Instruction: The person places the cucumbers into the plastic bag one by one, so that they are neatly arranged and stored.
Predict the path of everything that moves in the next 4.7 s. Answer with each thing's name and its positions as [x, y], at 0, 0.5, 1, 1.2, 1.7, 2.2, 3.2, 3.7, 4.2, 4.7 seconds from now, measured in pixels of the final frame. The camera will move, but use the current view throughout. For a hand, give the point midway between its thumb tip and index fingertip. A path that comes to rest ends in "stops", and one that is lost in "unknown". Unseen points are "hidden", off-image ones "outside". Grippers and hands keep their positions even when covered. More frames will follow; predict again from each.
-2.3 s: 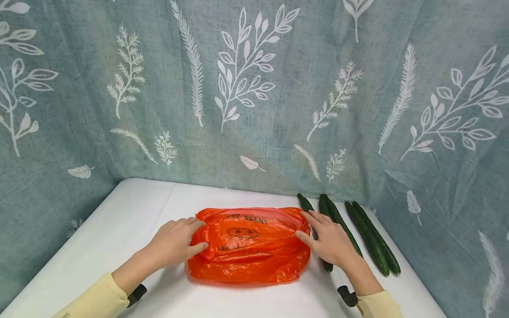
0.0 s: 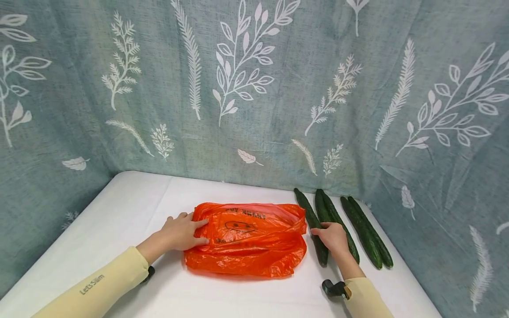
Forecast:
dark green cucumber: [314, 226] [314, 226] [314, 226] [314, 226] [314, 226] [314, 226] [313, 227] [314, 222] [315, 217] [312, 211]
right hand: [320, 225] [320, 227] [320, 227] [320, 228] [319, 229] [318, 230] [320, 228] [320, 223] [321, 217] [316, 210]

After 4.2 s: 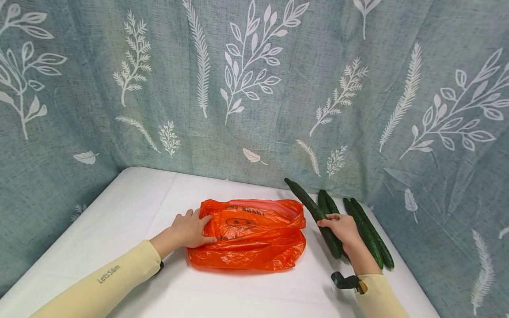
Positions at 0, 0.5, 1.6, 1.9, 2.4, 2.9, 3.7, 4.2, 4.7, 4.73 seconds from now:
dark green cucumber: [319, 216] [316, 210] [280, 202] [272, 207] [263, 211] [259, 211] [255, 213] [255, 215] stops
right hand: [324, 217] [319, 210] [293, 204] [285, 208] [276, 210] [271, 210] [268, 212] stops

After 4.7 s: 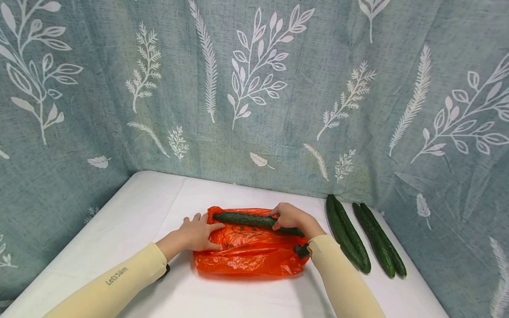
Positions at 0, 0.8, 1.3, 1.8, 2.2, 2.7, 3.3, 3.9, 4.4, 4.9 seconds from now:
right hand: [275, 220] [296, 229] [302, 232] [305, 229] [298, 225] [282, 216] [272, 206] [268, 221] [268, 214] [268, 215]

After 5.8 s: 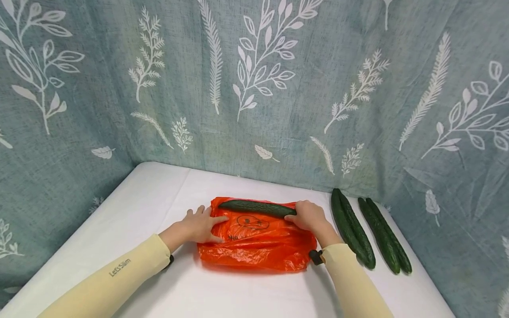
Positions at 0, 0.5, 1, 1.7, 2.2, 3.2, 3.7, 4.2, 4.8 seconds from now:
right hand: [295, 217] [299, 218] [291, 227] [298, 237] [303, 241] [305, 243] [304, 242] [301, 235] [313, 223]

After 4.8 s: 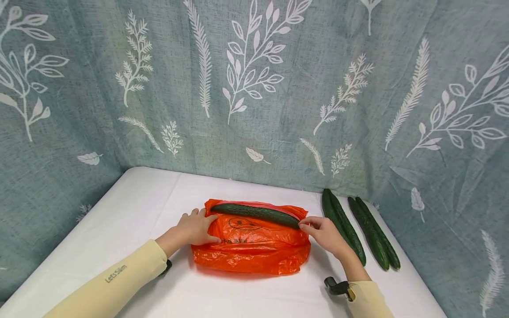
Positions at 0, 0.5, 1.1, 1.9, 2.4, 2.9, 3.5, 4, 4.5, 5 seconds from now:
right hand: [304, 223] [322, 217] [337, 218] [341, 226] [337, 226] [336, 230] [333, 233] [335, 234] [335, 232] [332, 225]

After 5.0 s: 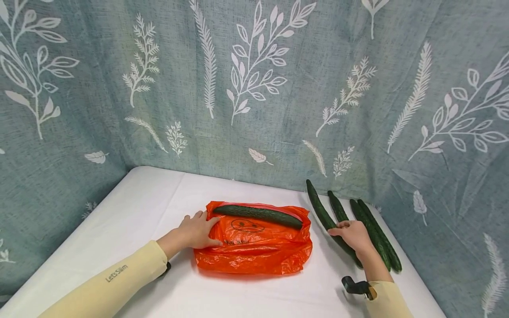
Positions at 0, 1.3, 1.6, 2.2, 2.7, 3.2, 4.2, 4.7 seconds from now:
dark green cucumber: [330, 226] [306, 213] [300, 211] [283, 214] [272, 218] [262, 222] [257, 223] [257, 224]
right hand: [334, 227] [318, 218] [313, 216] [300, 220] [289, 223] [281, 224] [275, 222] [276, 224]

